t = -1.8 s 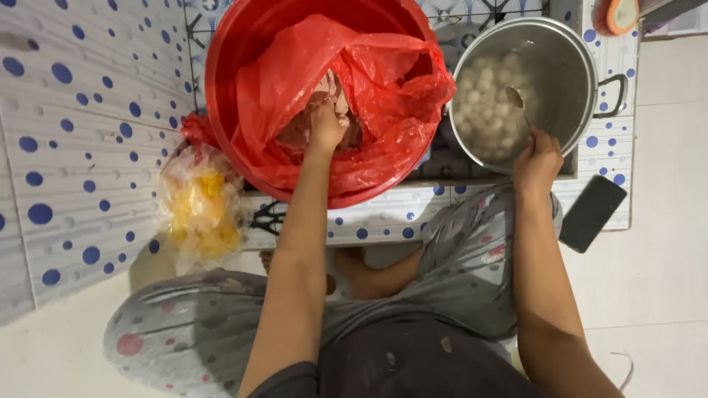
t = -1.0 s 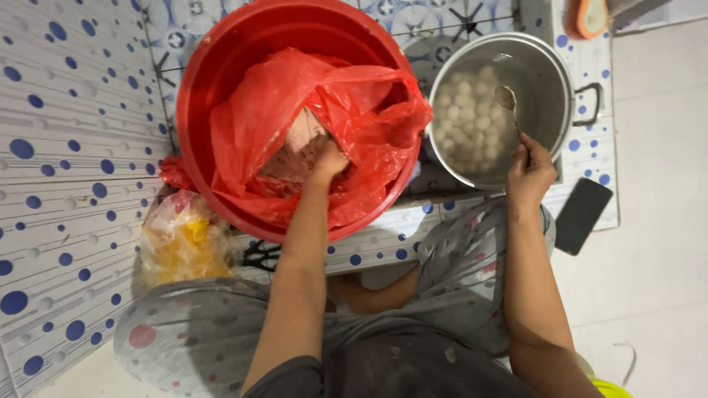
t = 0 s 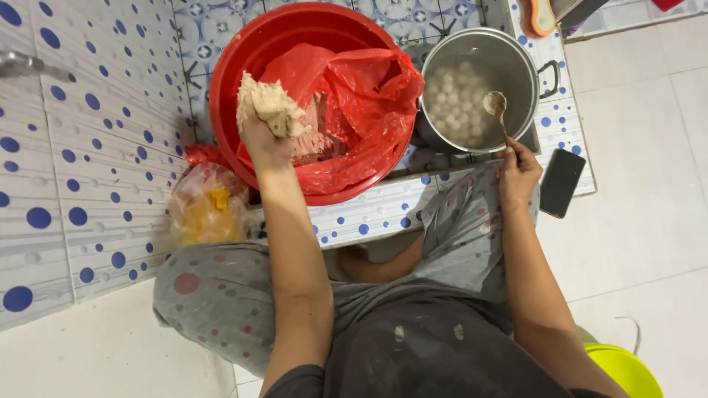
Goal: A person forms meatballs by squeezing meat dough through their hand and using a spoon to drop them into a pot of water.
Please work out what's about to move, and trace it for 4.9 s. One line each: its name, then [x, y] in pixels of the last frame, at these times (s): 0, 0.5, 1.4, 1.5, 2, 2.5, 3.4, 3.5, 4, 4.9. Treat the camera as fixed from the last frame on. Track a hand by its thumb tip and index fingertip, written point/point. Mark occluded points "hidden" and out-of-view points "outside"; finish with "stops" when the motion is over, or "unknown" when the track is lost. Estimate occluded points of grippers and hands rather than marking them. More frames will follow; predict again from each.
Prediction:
gold metal spoon: [500, 117] [487, 113] [487, 94] [474, 91] [432, 93] [388, 83] [360, 124] [402, 116] [472, 104] [485, 104]
lump of pale meat dough: [271, 107] [286, 124] [306, 114] [309, 118] [307, 107] [310, 107] [321, 138] [317, 136] [312, 137] [323, 129]
pale meatball: hidden hidden hidden hidden hidden hidden [342, 117] [385, 108] hidden hidden
left hand: [250, 99]/[262, 98] [251, 91]/[269, 86] [316, 103]/[305, 91] [316, 110]/[303, 104] [326, 103]/[314, 87] [317, 92]/[325, 97] [343, 137]/[340, 131] [334, 146]/[330, 143] [326, 161]/[318, 142] [321, 104]/[322, 114]
right hand: [510, 148]/[507, 138] [497, 144]/[495, 135] [496, 128]/[493, 119] [486, 126]/[483, 117] [450, 127]/[448, 117] [413, 115]/[410, 104] [391, 136]/[386, 131] [432, 139]/[426, 131] [484, 118]/[480, 109] [494, 124]/[494, 118]

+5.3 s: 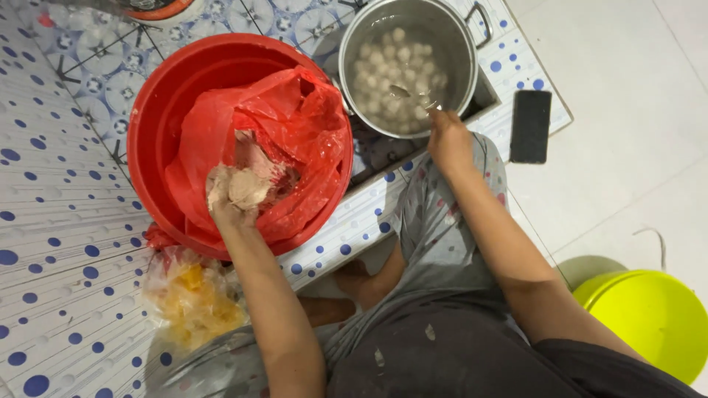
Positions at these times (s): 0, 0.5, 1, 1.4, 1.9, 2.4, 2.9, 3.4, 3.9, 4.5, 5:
gold metal spoon: [413, 97] [412, 81] [418, 76] [422, 73] [422, 69] [378, 68] [242, 137] [276, 160] [406, 93] [560, 74] [551, 85]
lump of pale meat dough: [241, 186] [243, 187] [247, 185] [248, 176] [243, 173] [231, 175] [237, 160] [269, 170] [266, 170] [264, 166] [252, 178]
pale meatball: hidden hidden hidden hidden hidden [228, 162] [233, 153] [257, 162] [393, 91] hidden hidden
left hand: [217, 172]/[220, 168] [186, 177]/[232, 167] [225, 163]/[234, 162] [256, 154]/[254, 158] [251, 163]/[249, 161] [258, 148]/[245, 170] [262, 144]/[245, 144] [292, 159]/[291, 160] [286, 180]/[263, 166] [268, 155]/[258, 140] [236, 169]/[232, 170]
right hand: [437, 124]/[430, 112] [436, 105]/[430, 96] [444, 103]/[439, 95] [445, 100]/[441, 90] [444, 98]/[439, 89] [405, 100]/[399, 89] [297, 152]/[275, 146] [312, 167]/[301, 166] [431, 103]/[425, 100] [552, 114]/[548, 116] [546, 122]/[540, 121]

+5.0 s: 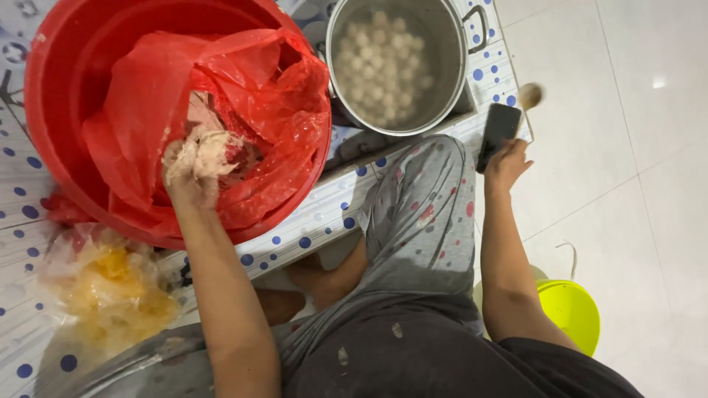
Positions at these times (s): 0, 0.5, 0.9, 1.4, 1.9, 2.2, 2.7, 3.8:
gold metal spoon: [525, 108] [405, 87] [391, 87] [391, 90] [389, 91] [376, 92] [253, 109] [391, 79]
lump of pale meat dough: [206, 155] [219, 155] [219, 151] [207, 148] [208, 148] [207, 148] [211, 138] [228, 144]
left hand: [186, 143]/[181, 143] [196, 132]/[183, 127] [195, 134]/[188, 127] [196, 131]/[194, 125] [201, 118]/[208, 131] [233, 126]/[215, 123] [238, 132]/[219, 136] [251, 157]/[222, 146]
right hand: [515, 142]/[509, 141] [410, 133]/[395, 139] [400, 131]/[388, 137] [398, 133]/[386, 139] [397, 134]/[386, 139] [388, 138]/[375, 144] [300, 139]/[291, 136] [416, 104]/[410, 100]

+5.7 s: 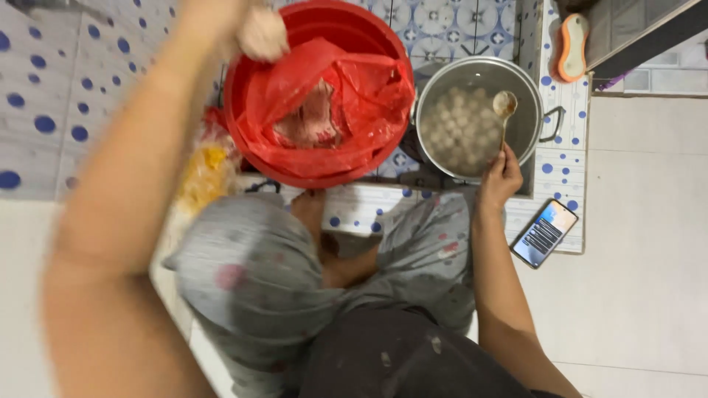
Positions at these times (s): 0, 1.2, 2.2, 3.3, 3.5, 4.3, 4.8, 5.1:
gold metal spoon: [504, 118] [406, 72] [331, 101] [450, 141] [458, 134] [475, 118] [453, 91] [424, 76]
lump of pale meat dough: hidden [310, 107] [311, 121] [312, 124] [310, 125] [306, 112] [307, 101] [307, 105]
right hand: [504, 151]/[505, 142] [421, 110]/[419, 97] [351, 122]/[346, 119] [468, 157]/[463, 152] [478, 151]/[473, 144] [493, 147]/[490, 136] [468, 117]/[466, 114] [443, 105]/[441, 101]

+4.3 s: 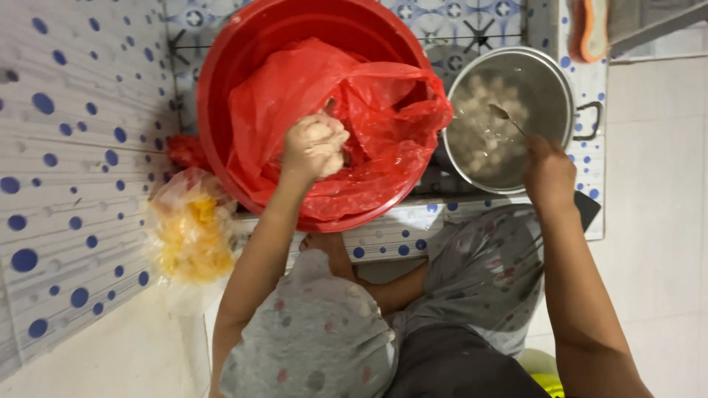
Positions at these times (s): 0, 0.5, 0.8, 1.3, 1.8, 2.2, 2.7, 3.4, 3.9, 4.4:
gold metal spoon: [509, 119] [504, 104] [478, 95] [368, 120] [364, 164] [494, 135] [404, 150] [389, 161] [407, 142] [410, 139]
lump of pale meat dough: [321, 144] [329, 138] [330, 144] [340, 145] [321, 152] [325, 152] [334, 155] [315, 148] [312, 142] [325, 141]
pale meatball: hidden hidden [322, 125] [338, 132] [344, 157] [480, 123] hidden hidden hidden hidden
left hand: [347, 135]/[333, 127] [356, 135]/[344, 125] [346, 128]/[335, 136] [367, 140]/[351, 131] [351, 153]/[346, 145] [342, 148]/[335, 148] [351, 130]/[332, 134] [333, 135]/[320, 133] [334, 128]/[321, 120] [354, 135]/[342, 129]
right hand: [534, 152]/[529, 140] [526, 137]/[520, 131] [507, 133]/[500, 125] [415, 163]/[399, 149] [407, 182]/[398, 176] [515, 163]/[510, 157] [436, 179]/[431, 167] [417, 185]/[408, 178] [434, 171]/[424, 164] [439, 170]/[428, 162]

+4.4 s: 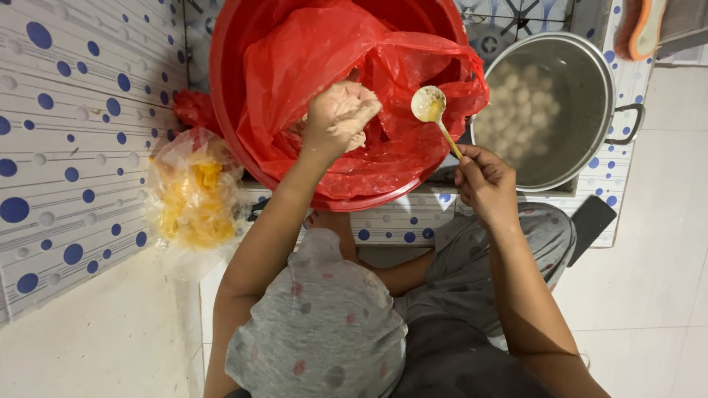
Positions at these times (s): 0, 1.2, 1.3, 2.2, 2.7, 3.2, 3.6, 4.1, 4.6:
gold metal spoon: [439, 122] [444, 102] [427, 96] [498, 131] [476, 119] [392, 154] [406, 154] [422, 139] [425, 137]
lump of pale meat dough: [348, 114] [351, 116] [356, 117] [345, 125] [356, 126] [360, 126] [337, 124] [347, 123] [357, 120]
pale meatball: hidden [351, 102] [357, 106] [483, 113] hidden hidden hidden hidden hidden
left hand: [380, 110]/[368, 102] [384, 106]/[371, 89] [391, 116]/[375, 99] [360, 129]/[356, 129] [382, 108]/[361, 115] [386, 121]/[382, 113] [363, 114]/[347, 106] [374, 119]/[356, 106] [384, 124]/[366, 107]
right hand: [466, 158]/[454, 149] [471, 148]/[462, 133] [462, 149]/[449, 130] [519, 168]/[513, 159] [503, 160]/[494, 155] [424, 172]/[413, 163] [438, 180]/[427, 170] [453, 170]/[444, 161] [455, 168]/[446, 160]

